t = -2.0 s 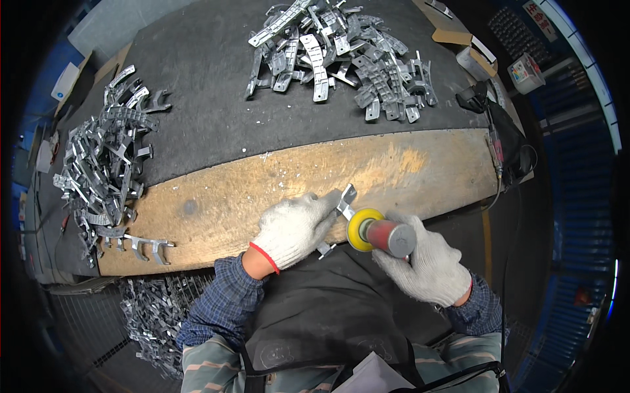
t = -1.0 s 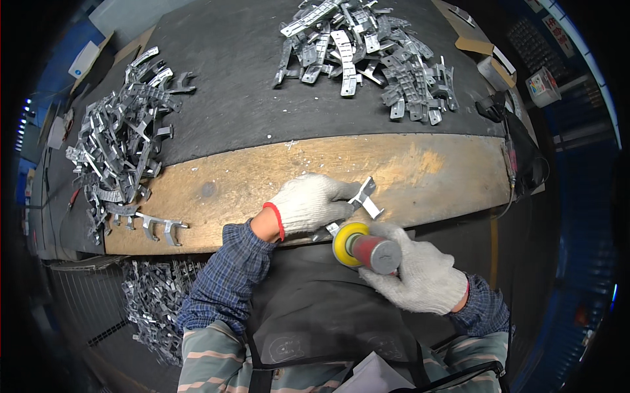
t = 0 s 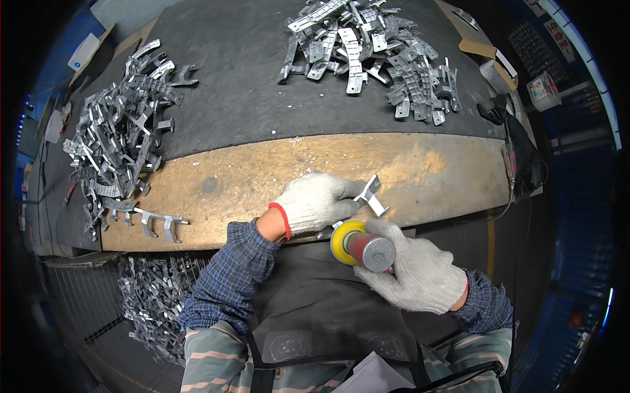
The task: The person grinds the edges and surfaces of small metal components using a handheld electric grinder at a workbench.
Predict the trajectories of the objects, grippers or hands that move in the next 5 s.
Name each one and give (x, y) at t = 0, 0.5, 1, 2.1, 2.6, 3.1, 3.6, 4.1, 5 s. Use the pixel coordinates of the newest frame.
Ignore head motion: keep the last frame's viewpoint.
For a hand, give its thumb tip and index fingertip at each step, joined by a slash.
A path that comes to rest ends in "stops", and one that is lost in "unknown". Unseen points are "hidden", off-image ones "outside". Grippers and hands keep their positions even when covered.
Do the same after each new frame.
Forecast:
red handheld grinder with yellow disc: (363, 247) (383, 263) (458, 158) (458, 156) (437, 168) (401, 224) (380, 224) (394, 237) (400, 238)
curved metal bracket: (351, 206) (350, 206) (350, 189) (433, 102) stops
curved metal bracket: (159, 220) (159, 220) (159, 220) (158, 224) (285, 199) (347, 209) (344, 208) stops
left hand: (357, 208)/(356, 200) (358, 208)/(356, 199) (361, 197)/(372, 179) (162, 224)/(163, 200) (271, 211)/(282, 183) (337, 211)/(345, 193) stops
right hand: (363, 275)/(378, 220) (381, 288)/(395, 243) (452, 162)/(446, 162) (460, 159)/(452, 167) (438, 180)/(436, 170) (397, 245)/(410, 208) (375, 251)/(393, 207) (388, 261)/(406, 218) (395, 262)/(412, 220)

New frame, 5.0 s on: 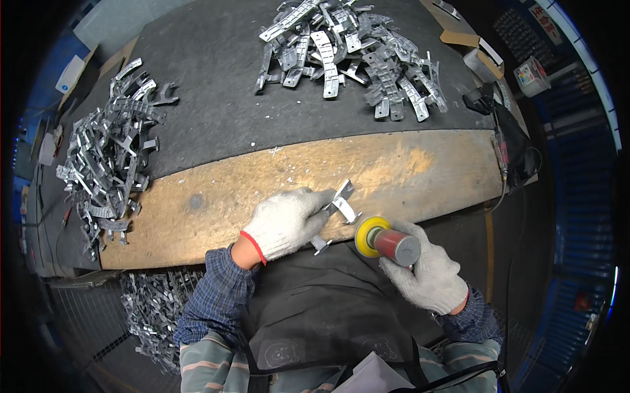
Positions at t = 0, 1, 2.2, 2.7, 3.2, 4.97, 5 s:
red handheld grinder with yellow disc: (389, 242) (354, 269) (411, 208) (438, 153) stops
curved metal bracket: (329, 212) (329, 211) (327, 207) (338, 120) hidden (349, 82) (349, 82)
left hand: (325, 214)/(329, 197) (329, 214)/(333, 200) (330, 212)/(334, 202) (330, 113)/(346, 108) (256, 185)/(250, 162) (179, 215)/(166, 196) (178, 211)/(166, 192)
right hand: (384, 266)/(401, 223) (355, 295)/(363, 245) (407, 226)/(422, 189) (437, 161)/(434, 157) (446, 154)/(435, 166) (439, 157)/(431, 166) (440, 157)/(432, 166)

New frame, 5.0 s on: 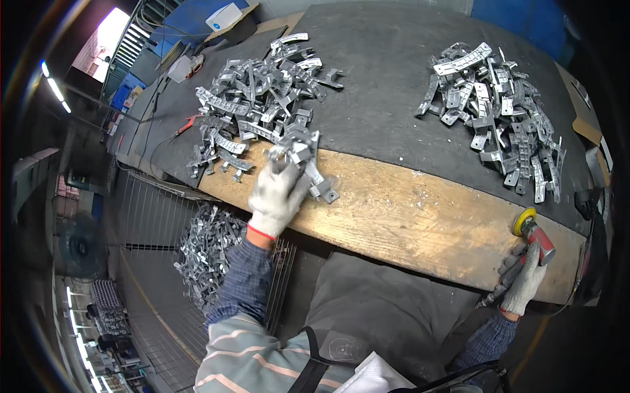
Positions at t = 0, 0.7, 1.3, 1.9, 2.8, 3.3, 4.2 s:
red handheld grinder with yellow disc: (535, 235) (534, 232) (534, 236) (473, 277) (457, 281) (464, 269) (445, 290)
curved metal bracket: (313, 175) (319, 176) (365, 176) (426, 248) (427, 250) (427, 249) (429, 241)
curved metal bracket: (293, 145) (324, 120) stops
left hand: (303, 182)/(300, 161) (320, 179)/(334, 166) (363, 185)/(388, 162) (422, 251)/(435, 232) (421, 249)/(429, 237) (422, 252)/(434, 233) (434, 245)/(440, 233)
right hand: (535, 241)/(525, 247) (534, 239)/(524, 245) (530, 244)/(526, 241) (462, 297)/(488, 266) (442, 301)/(474, 267) (451, 288)/(479, 258) (434, 310)/(462, 277)

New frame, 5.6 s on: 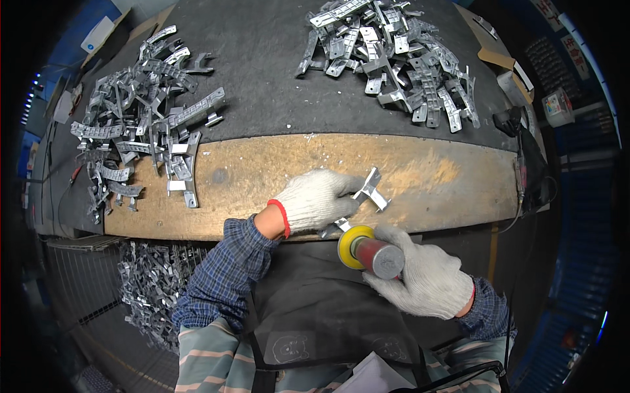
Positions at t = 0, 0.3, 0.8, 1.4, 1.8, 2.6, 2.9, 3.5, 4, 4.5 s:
red handheld grinder with yellow disc: (371, 252) (399, 248) (460, 168) (460, 170) (459, 166) (460, 165) (461, 167) (408, 215) (373, 214) (396, 230)
curved metal bracket: (352, 199) (348, 198) (384, 148) (406, 74) stops
curved metal bracket: (187, 171) (187, 171) (187, 171) (184, 167) (183, 165) (241, 197) (296, 193) (338, 201) stops
left hand: (355, 206)/(359, 191) (353, 204)/(353, 189) (378, 139)/(398, 136) (239, 156)/(225, 135) (189, 176)/(172, 158) (239, 210)/(242, 183) (282, 194)/(288, 171) (332, 207)/(335, 190) stops
right hand: (369, 281)/(385, 232) (397, 272)/(413, 231) (462, 175)/(455, 172) (465, 178)/(459, 178) (462, 174)/(455, 175) (460, 174)/(450, 179) (461, 175)/(452, 178) (405, 237)/(419, 196) (369, 239)/(385, 196) (391, 254)/(409, 216)

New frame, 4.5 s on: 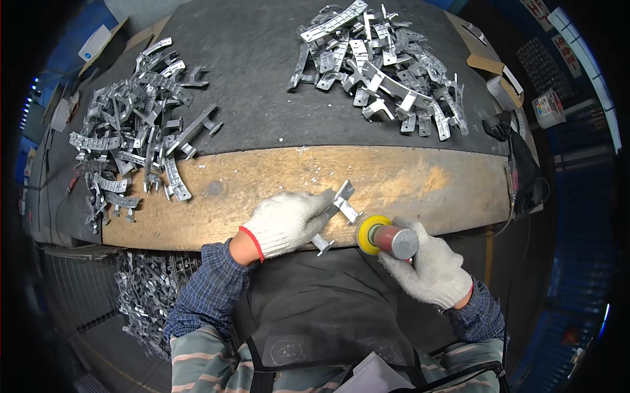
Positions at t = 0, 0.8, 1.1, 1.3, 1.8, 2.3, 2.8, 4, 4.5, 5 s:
red handheld grinder with yellow disc: (388, 238) (394, 238) (351, 251) (341, 250) (366, 266) (344, 252) (411, 222) (392, 235) (370, 241) (416, 192)
curved metal bracket: (329, 211) (327, 211) (322, 213) (319, 214) (321, 212) (321, 213) (328, 215) (358, 196) (353, 195) (358, 195)
left hand: (326, 218)/(327, 201) (324, 218)/(328, 201) (328, 218)/(331, 199) (329, 219)/(331, 203) (329, 217)/(331, 202) (326, 217)/(332, 201) (324, 216)/(331, 202) (348, 198)/(350, 184) (353, 200)/(353, 183) (349, 197)/(347, 184)
right hand: (384, 261)/(401, 224) (389, 258)/(405, 225) (350, 278)/(361, 230) (342, 278)/(356, 229) (364, 290)/(379, 244) (343, 278)/(359, 232) (406, 242)/(419, 212) (386, 258)/(402, 217) (367, 266)/(383, 223) (414, 206)/(418, 189)

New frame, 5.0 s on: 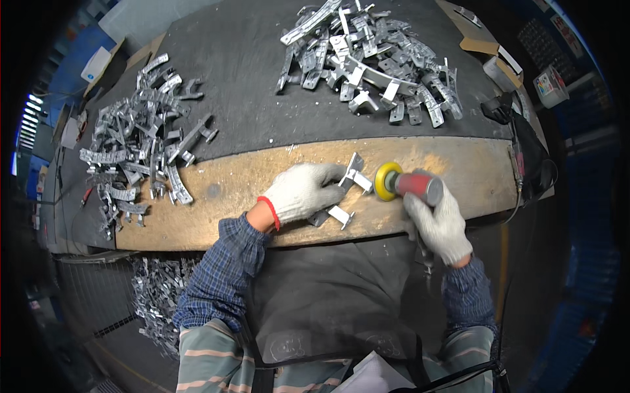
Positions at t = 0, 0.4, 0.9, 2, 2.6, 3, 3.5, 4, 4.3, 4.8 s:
red handheld grinder with yellow disc: (408, 184) (428, 159) (431, 155) (427, 157) (426, 159) (427, 158) (426, 155) (428, 158) stops
curved metal bracket: (340, 189) (380, 100) (306, 104) (306, 104) (325, 123) (298, 103) stops
curved metal bracket: (193, 139) (193, 139) (193, 139) (295, 192) (295, 186) (295, 186) (295, 186) (299, 180) (288, 181) (269, 189)
left hand: (341, 194)/(340, 181) (367, 103)/(356, 89) (270, 167)/(267, 153) (290, 201)/(298, 177) (318, 131)/(318, 125) (302, 104)/(303, 110) (296, 166)/(295, 152) (297, 190)/(298, 175) (280, 186)/(264, 165) (263, 192)/(277, 178)
right hand: (406, 198)/(411, 181) (429, 167)/(423, 163) (438, 165)/(432, 167) (427, 167)/(422, 165) stops

